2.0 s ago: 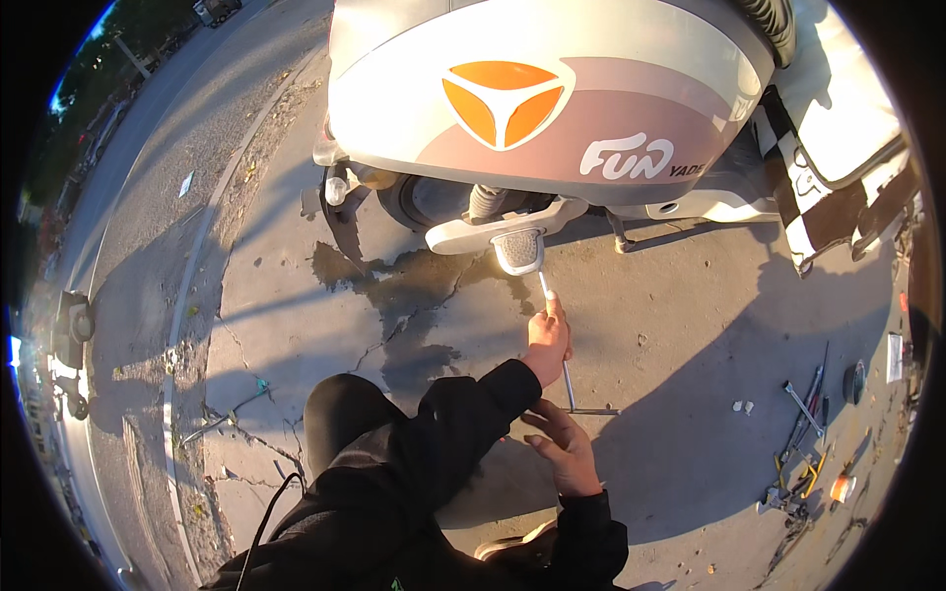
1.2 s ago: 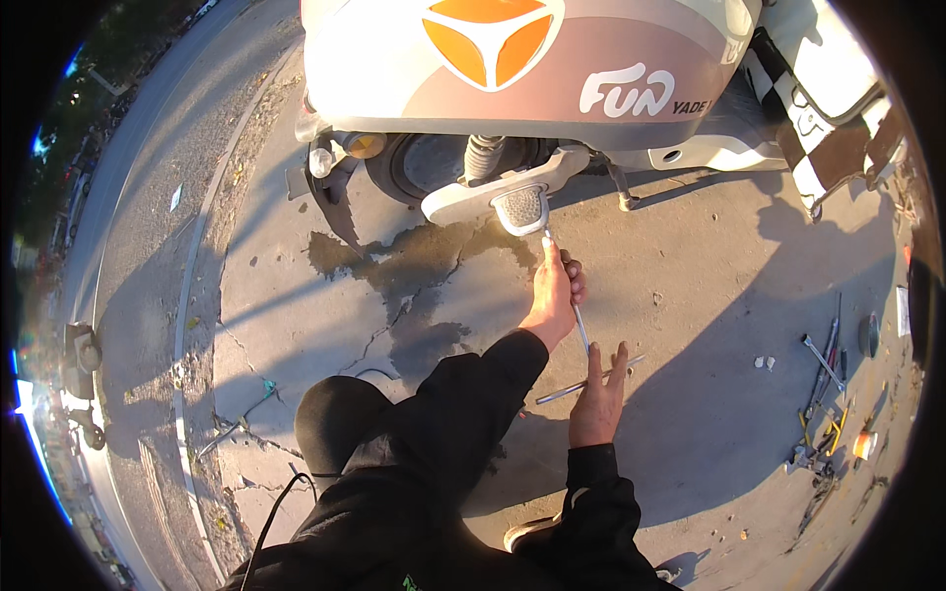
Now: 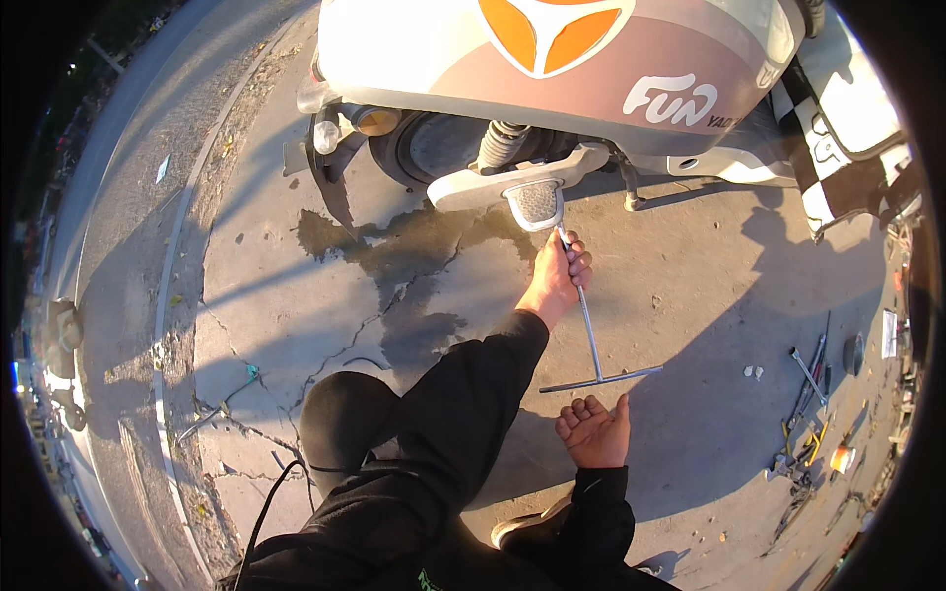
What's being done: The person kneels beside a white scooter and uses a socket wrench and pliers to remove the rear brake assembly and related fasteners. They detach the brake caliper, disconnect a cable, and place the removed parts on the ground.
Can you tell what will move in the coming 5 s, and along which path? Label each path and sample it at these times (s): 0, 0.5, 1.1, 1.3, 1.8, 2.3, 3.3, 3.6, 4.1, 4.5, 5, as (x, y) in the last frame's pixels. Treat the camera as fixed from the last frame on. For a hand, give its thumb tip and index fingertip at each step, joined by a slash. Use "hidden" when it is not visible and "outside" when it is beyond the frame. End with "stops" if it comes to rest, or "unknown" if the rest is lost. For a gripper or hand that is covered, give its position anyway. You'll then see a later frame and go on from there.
T-handle socket wrench: (585, 313) (579, 308) (580, 317) (580, 327) (578, 327) (571, 313) (582, 319) (577, 312) (573, 317) (573, 317) (565, 316)
left hand: (562, 230)/(569, 238) (559, 227)/(567, 236) (558, 239)/(578, 260) (556, 241)/(574, 271) (566, 248)/(580, 279) (581, 266)/(581, 293) (589, 240)/(588, 266) (583, 233)/(582, 256) (575, 222)/(574, 246) (572, 220)/(573, 243) (565, 198)/(564, 218)
right hand: (626, 394)/(590, 391) (599, 377)/(602, 344) (581, 341)/(594, 342) (642, 342)/(630, 349) (578, 385)/(581, 368) (590, 387)/(580, 374) (563, 412)/(575, 377) (574, 404)/(560, 380) (553, 407)/(567, 370) (517, 426)/(521, 381) (592, 387)/(544, 383)

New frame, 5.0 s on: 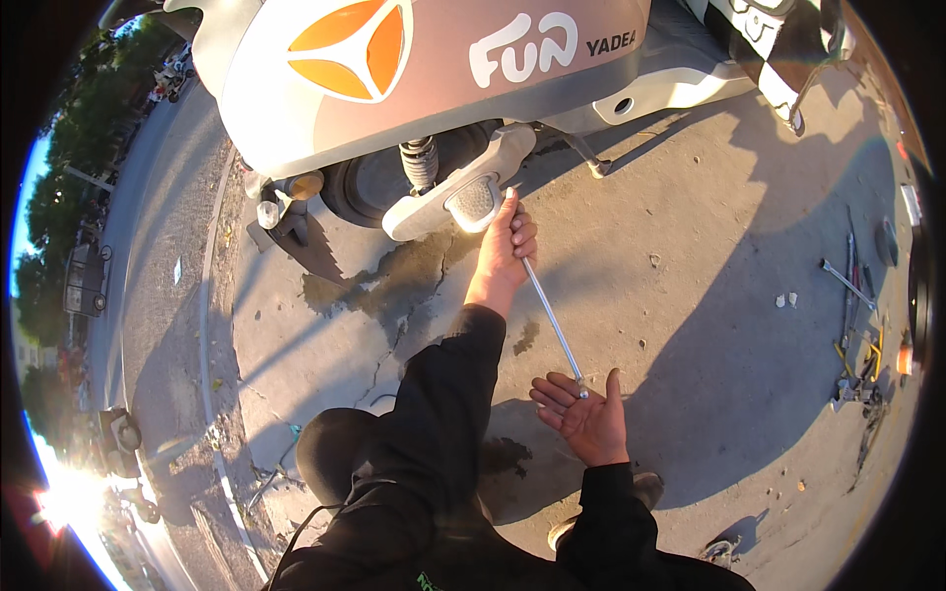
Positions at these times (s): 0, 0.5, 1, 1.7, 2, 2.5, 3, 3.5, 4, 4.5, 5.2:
T-handle socket wrench: (545, 304) (543, 295) (553, 282) (546, 293) (532, 293) (515, 310) (504, 311) (514, 304) (541, 311) (532, 314) (529, 315)
silver metal footrest: (475, 202) (482, 205) (482, 207) (477, 206) (457, 205) (440, 206) (446, 205) (480, 207) (484, 207) stops
left hand: (511, 190)/(517, 209) (453, 201)/(479, 193) (460, 205)/(484, 200) (450, 206)/(475, 208) (440, 210)/(462, 208) (429, 211)/(445, 209) (432, 215)/(448, 210) (449, 206)/(479, 211) (461, 206)/(491, 213) (478, 201)/(504, 207) (476, 201)/(503, 208)
right hand: (597, 369)/(546, 377) (565, 361)/(564, 325) (588, 353)/(583, 320) (577, 368)/(575, 335) (568, 366)/(563, 336) (535, 369)/(529, 341) (526, 369)/(513, 340) (526, 372)/(536, 334) (585, 375)/(583, 365) (566, 388)/(602, 356) (597, 390)/(588, 381)

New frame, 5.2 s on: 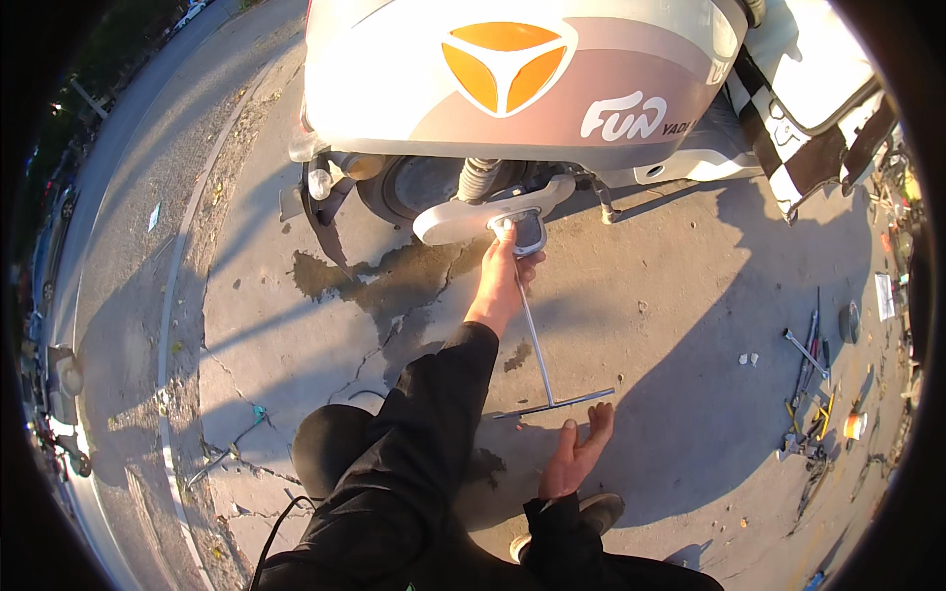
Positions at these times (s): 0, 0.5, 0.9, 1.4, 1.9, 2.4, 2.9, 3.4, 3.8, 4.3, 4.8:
T-handle socket wrench: (534, 337) (536, 335) (533, 333) (527, 335) (533, 335) (534, 336) (534, 334) (538, 336) (578, 384) (605, 403) (640, 398)
beige oblong swingarm cover: (492, 211) (492, 211) (492, 211) (492, 211) (492, 211) (492, 211) (492, 211) (492, 211) (521, 284) (524, 307) (529, 301)
silver metal footrest: (523, 232) (522, 232) (527, 233) (528, 230) (525, 232) (523, 231) (521, 231) (520, 232) (579, 293) (576, 312) (630, 355)
left hand: (507, 223)/(527, 234) (501, 220)/(524, 232) (495, 217)/(518, 230) (494, 218)/(516, 229) (497, 220)/(518, 231) (505, 221)/(524, 233) (505, 219)/(527, 232) (505, 221)/(528, 233) (572, 285)/(578, 291) (572, 306)/(575, 312) (555, 315)/(530, 289)
right hand: (588, 412)/(576, 403) (551, 405)/(550, 408) (566, 408)/(549, 405) (548, 413)/(525, 405) (567, 414)/(520, 413) (569, 426)/(528, 427) (550, 431)/(540, 419) (562, 408)/(560, 410) (600, 435)/(600, 423) (653, 456)/(661, 437) (651, 450)/(657, 440)

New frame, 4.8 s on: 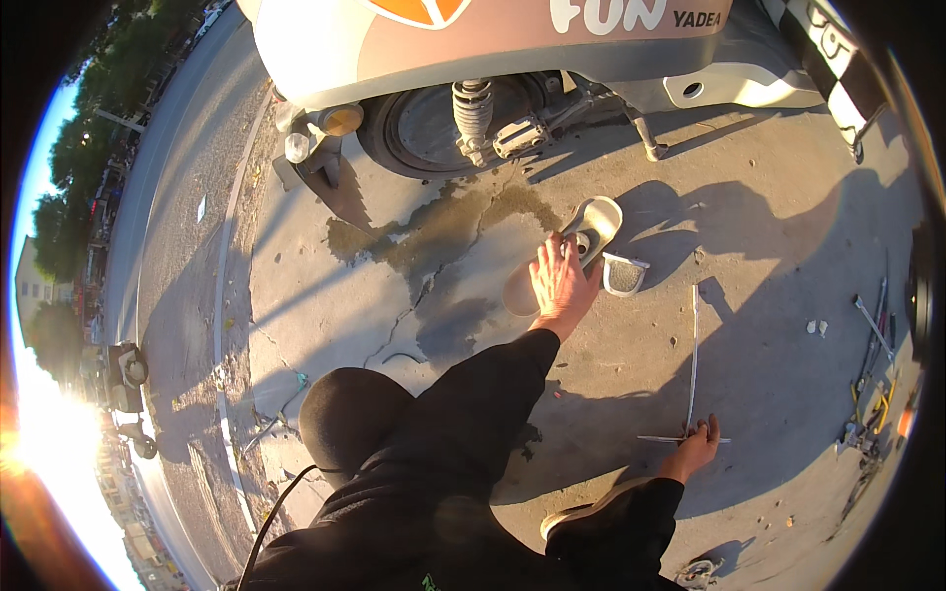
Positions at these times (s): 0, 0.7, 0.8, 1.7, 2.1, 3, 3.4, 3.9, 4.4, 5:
T-handle socket wrench: (695, 366) (704, 348) (704, 345) (701, 330) stops
beige oblong swingarm cover: (569, 251) (685, 268) (681, 276) (683, 263) stops
red-handled pliers: (885, 299) (885, 299) (885, 299) (885, 299) (883, 315) (864, 335) (861, 344) (757, 429) (590, 208) (595, 178)
chrome cross lug wrench: (874, 328) (874, 328) (874, 328) (874, 328) (874, 328) (874, 328) (862, 333) (754, 412) (734, 394) (734, 394)
left hand: (598, 267)/(568, 238) (681, 308)/(666, 271) (673, 304)/(664, 270) (748, 333)/(760, 291) (741, 343)/(755, 300) (747, 339)/(761, 296) (759, 333)/(766, 293) (713, 336)/(713, 313) (610, 255)/(602, 241) (561, 225)/(558, 165)
right hand: (704, 428)/(713, 416) (714, 394)/(720, 387) (711, 390)/(717, 389) (864, 354)/(870, 351) (875, 325)/(873, 334) (854, 369)/(856, 369) (849, 361)/(849, 374) (744, 444)/(745, 454) (635, 267)/(625, 282) (581, 189)/(556, 183)

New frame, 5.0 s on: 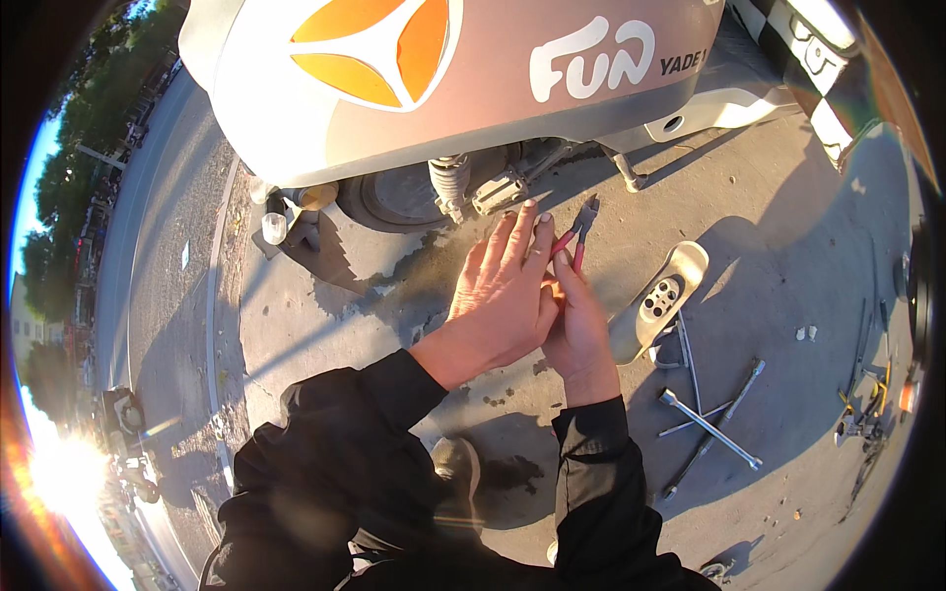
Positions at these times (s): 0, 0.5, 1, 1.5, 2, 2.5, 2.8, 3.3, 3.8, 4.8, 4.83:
red-handled pliers: (578, 233) (568, 185) (584, 186) (587, 180) (611, 190) (533, 225) (551, 220) (550, 213) (548, 231) (540, 359) (540, 359)
left hand: (547, 285)/(540, 224) (521, 441)/(525, 392) (519, 438)/(524, 390) (522, 435)/(528, 389) (523, 439)/(531, 397) (514, 441)/(522, 399) (517, 440)/(526, 399) (519, 438)/(527, 397) (522, 438)/(527, 401) (513, 429)/(526, 400) (513, 426)/(525, 399)
right hand: (564, 246)/(538, 239) (582, 185)/(561, 192) (596, 187)/(578, 200) (600, 172)/(584, 192) (585, 208)/(572, 221) (541, 228)/(526, 236) (557, 219)/(547, 233) (554, 201)/(547, 221) (535, 210)/(529, 230) (538, 182)/(533, 181) (538, 184)/(535, 180)

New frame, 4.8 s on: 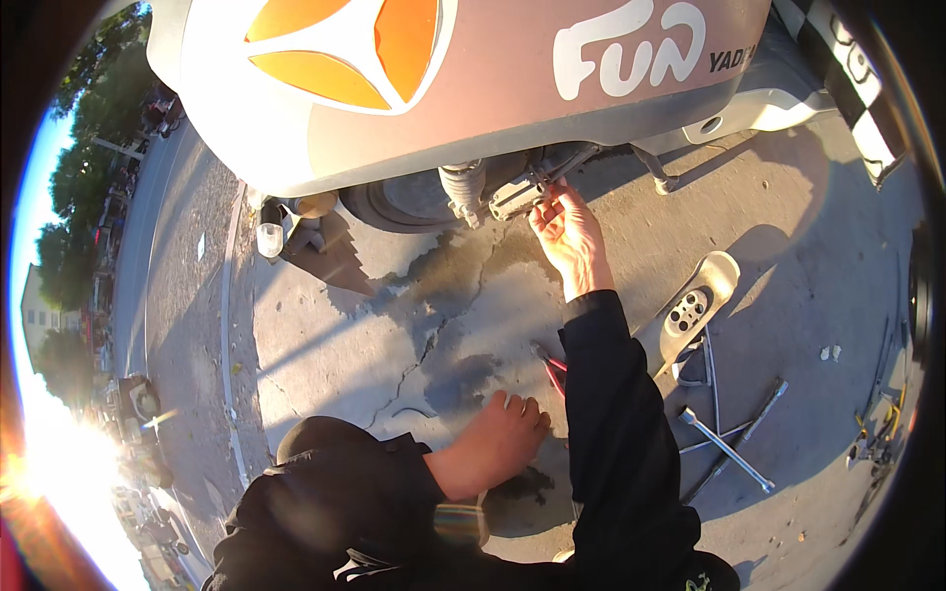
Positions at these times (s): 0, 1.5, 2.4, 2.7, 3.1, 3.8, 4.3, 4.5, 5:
chrome cross lug wrench: (730, 451) (730, 451) (730, 451) (730, 451) (730, 451) (731, 453) (732, 450) (733, 459) (663, 455)
grey motor cable: (563, 173) (570, 173) (588, 187) (572, 200) (568, 202) (568, 213) stops
left hand: (525, 443)/(539, 415) (524, 458)/(539, 423) (517, 447)/(532, 419) (522, 451)/(533, 426) (522, 445)/(530, 422) (524, 385)/(522, 366) (555, 441)/(546, 427) (595, 447)/(591, 428) (667, 434)/(638, 453)
right hand: (562, 184)/(558, 180) (577, 179)/(573, 184) (564, 192)/(568, 190) (555, 205)/(558, 205) (559, 208)/(560, 208) (728, 462)/(742, 459) (716, 453)/(731, 451) (718, 457)/(731, 454) (669, 432)/(688, 408)

